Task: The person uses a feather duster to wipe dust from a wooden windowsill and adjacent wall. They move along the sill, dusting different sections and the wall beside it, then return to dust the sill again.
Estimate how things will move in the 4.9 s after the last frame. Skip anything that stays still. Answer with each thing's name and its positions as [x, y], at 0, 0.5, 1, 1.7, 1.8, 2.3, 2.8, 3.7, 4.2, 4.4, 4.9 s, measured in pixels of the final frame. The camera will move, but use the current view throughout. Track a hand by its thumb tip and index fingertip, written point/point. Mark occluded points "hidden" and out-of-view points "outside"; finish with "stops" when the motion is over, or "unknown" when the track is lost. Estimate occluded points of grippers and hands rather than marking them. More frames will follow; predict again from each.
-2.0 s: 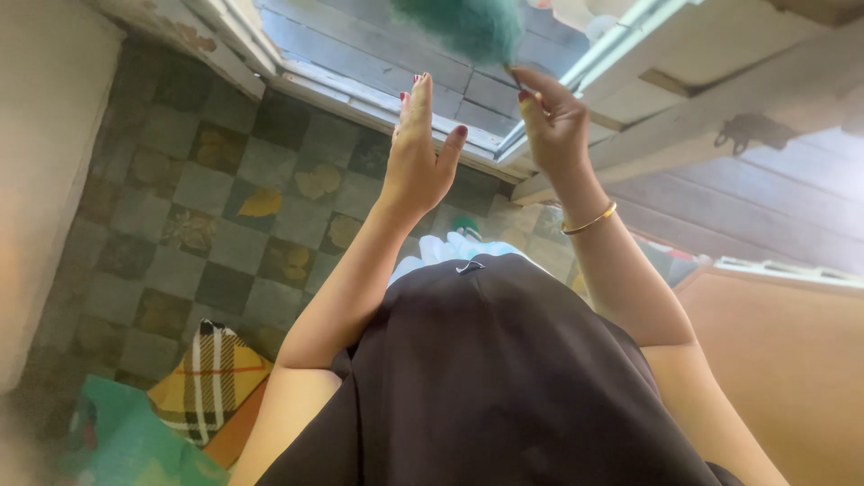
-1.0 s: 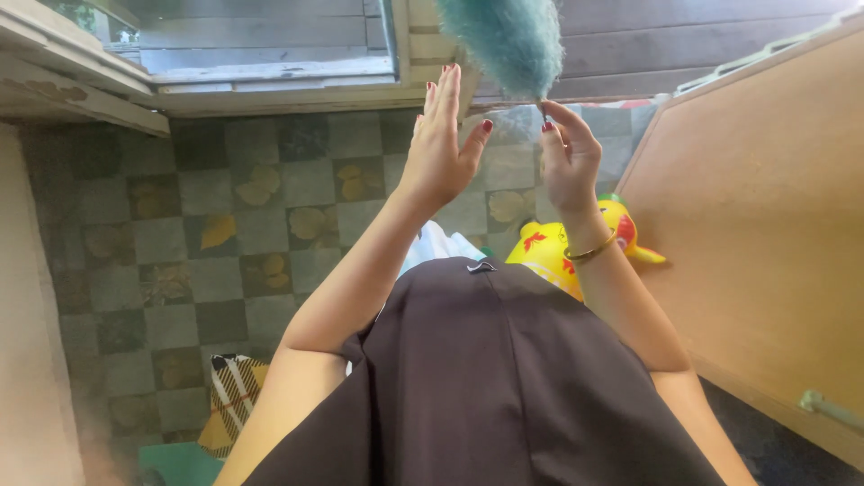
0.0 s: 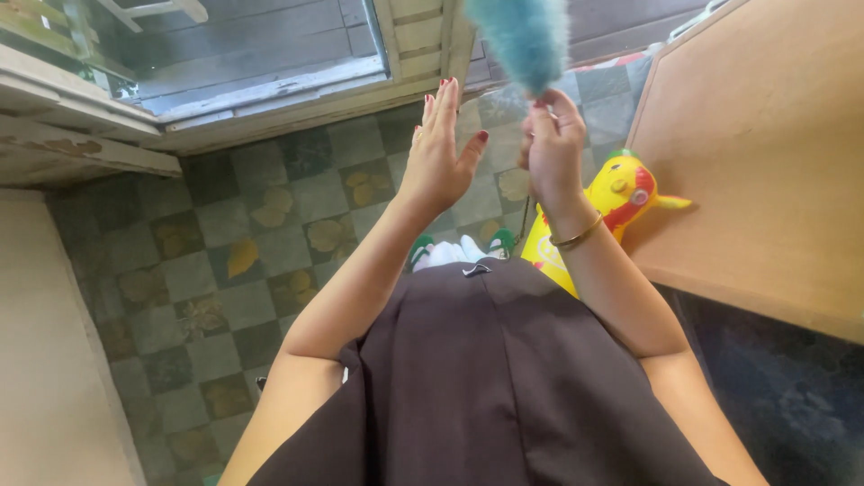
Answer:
multicolored feather duster: [521, 30] [465, 46] [481, 53] [488, 80] [444, 80] [491, 86] [595, 155] outside outside outside outside
left hand: [481, 134]/[452, 83] [451, 140]/[426, 90] [456, 139]/[433, 89] [458, 149]/[434, 104] [460, 150]/[436, 104] [475, 152]/[455, 107] [546, 186]/[540, 136] outside outside outside outside
right hand: [539, 103]/[527, 94] [481, 124]/[466, 110] [506, 134]/[490, 124] [500, 152]/[489, 145] [481, 156]/[467, 148] [519, 159]/[506, 149] [591, 219]/[579, 212] [675, 8]/outside outside outside outside

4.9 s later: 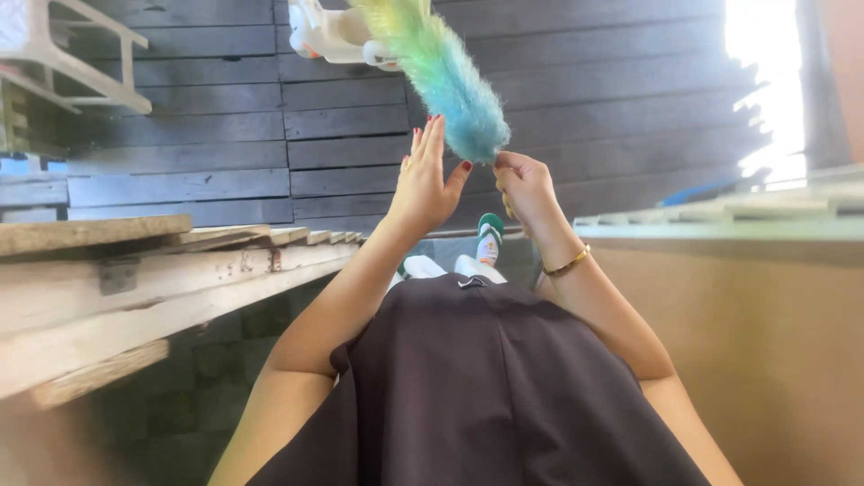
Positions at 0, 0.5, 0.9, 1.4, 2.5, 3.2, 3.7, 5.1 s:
multicolored feather duster: [447, 81] [400, 59] [353, 70] [289, 115] [210, 38] [14, 69] outside outside
left hand: [470, 164]/[441, 118] [454, 109]/[411, 89] [415, 97]/[377, 88] [341, 116]/[310, 117] [276, 39]/[248, 54] [93, 59]/[61, 72] outside outside
right hand: [501, 172]/[488, 164] [480, 98]/[464, 96] [434, 90]/[421, 90] [353, 112]/[346, 118] [272, 24]/[264, 33] [95, 53]/[86, 61] outside outside

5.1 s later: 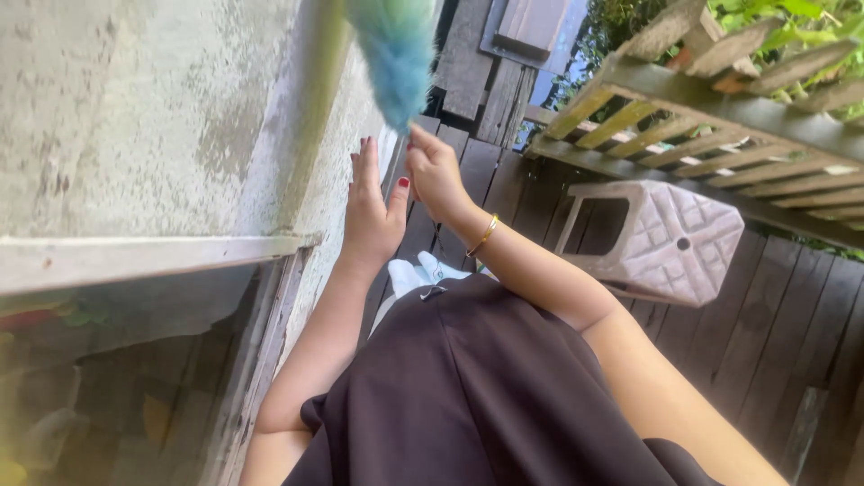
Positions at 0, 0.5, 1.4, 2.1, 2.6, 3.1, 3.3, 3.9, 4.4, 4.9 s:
multicolored feather duster: [394, 40] [416, 1] [429, 52] [406, 63] [378, 82] [422, 65] [408, 44] [400, 88] [397, 93] [390, 112]
left hand: [402, 179]/[372, 139] [400, 148]/[366, 115] [404, 167]/[375, 137] [395, 183]/[367, 153] [388, 186]/[362, 156] [396, 175]/[369, 146] [395, 176]/[366, 146] [388, 185]/[360, 156] [381, 197]/[356, 168] [372, 206]/[349, 177]
right hand: [413, 147]/[403, 121] [421, 78]/[413, 56] [431, 114]/[421, 100] [409, 130]/[394, 109] [392, 167]/[379, 143] [424, 130]/[416, 122] [409, 113]/[402, 97] [401, 147]/[394, 139] [397, 156]/[394, 144] [387, 162]/[384, 152]

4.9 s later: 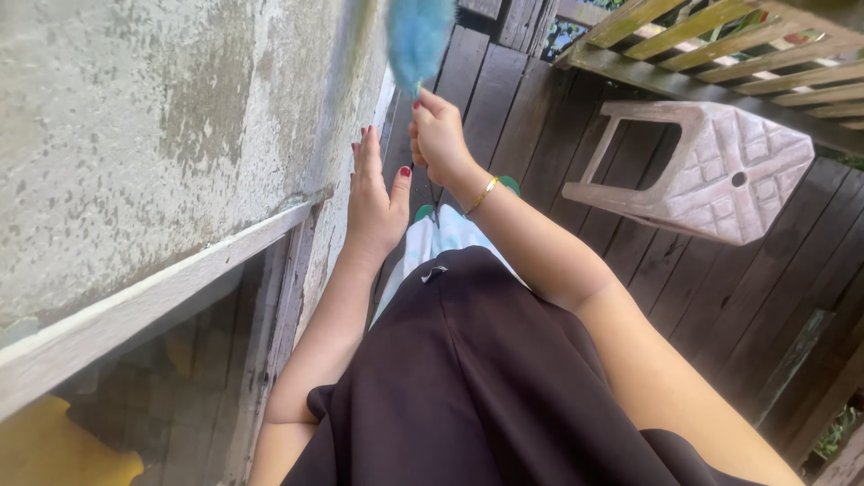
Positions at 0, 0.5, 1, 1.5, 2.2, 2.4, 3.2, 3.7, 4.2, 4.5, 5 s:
multicolored feather duster: [420, 30] [402, 45] [389, 51] [383, 49] [441, 31] outside outside outside outside outside outside
left hand: [404, 167]/[372, 128] [387, 180]/[358, 144] [384, 182]/[356, 144] [387, 206]/[352, 162] [437, 247]/[400, 204] [436, 233]/[398, 184] outside outside outside outside outside
right hand: [418, 102]/[410, 86] [409, 116]/[392, 94] [392, 128]/[384, 107] [392, 145]/[383, 118] [452, 177]/[441, 144] [455, 160]/[448, 120] outside outside outside outside outside

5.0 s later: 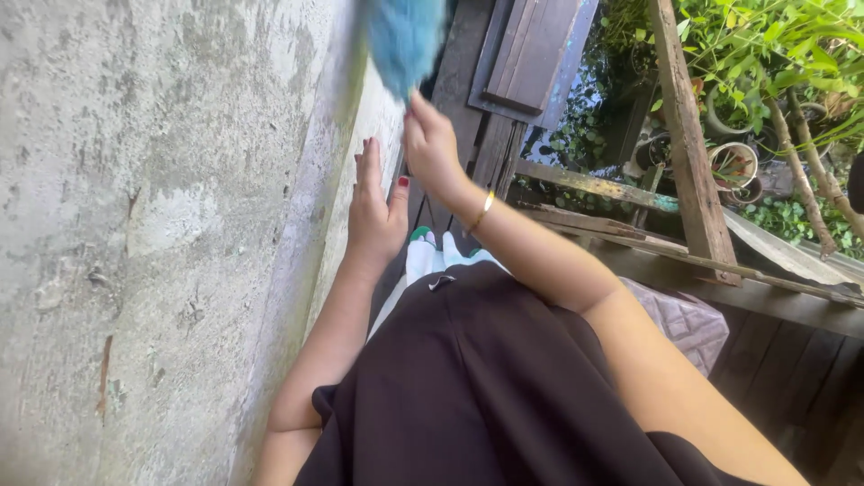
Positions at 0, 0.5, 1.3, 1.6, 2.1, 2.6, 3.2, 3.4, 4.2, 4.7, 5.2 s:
multicolored feather duster: [405, 32] [402, 27] [417, 62] [422, 75] [429, 88] [418, 109] [420, 92] [426, 105] [412, 95] [409, 82] [436, 65]
left hand: [404, 177]/[372, 138] [396, 177]/[367, 142] [391, 184]/[363, 150] [395, 186]/[369, 151] [414, 203]/[386, 164] [419, 214]/[395, 181] [416, 194]/[393, 164] [412, 190]/[389, 160] stops
right hand: [407, 115]/[402, 84] [406, 66]/[392, 28] [420, 114]/[401, 107] [428, 138]/[409, 138] [439, 150]/[428, 141] [430, 182]/[413, 166] [416, 158]/[408, 139] [428, 170]/[420, 158] [417, 153]/[409, 139] [413, 132]/[399, 115] [432, 100]/[431, 75]

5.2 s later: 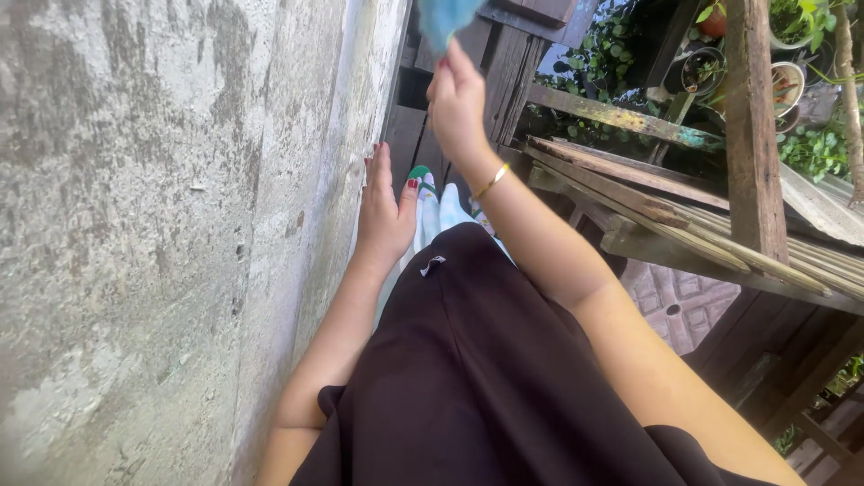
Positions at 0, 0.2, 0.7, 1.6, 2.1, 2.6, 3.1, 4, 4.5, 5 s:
multicolored feather duster: [447, 14] [444, 28] [446, 21] [468, 92] [394, 166] [352, 139] [379, 65] [332, 182] [505, 88] [431, 129]
left hand: [410, 183]/[384, 146] [413, 183]/[384, 144] [421, 191]/[391, 152] [439, 263]/[399, 221] [436, 317]/[392, 280] [399, 325]/[350, 279] [396, 313]/[348, 265] [398, 355]/[358, 300] [380, 386]/[333, 330] [394, 332]/[350, 288]
right hand: [440, 65]/[439, 28] [441, 107]/[428, 88] [438, 103]/[429, 76] [470, 210]/[453, 184] [422, 281]/[405, 254] [392, 269]/[379, 238] [408, 189]/[391, 158] [392, 305]/[371, 270] [473, 206]/[458, 167] [440, 213]/[426, 175]

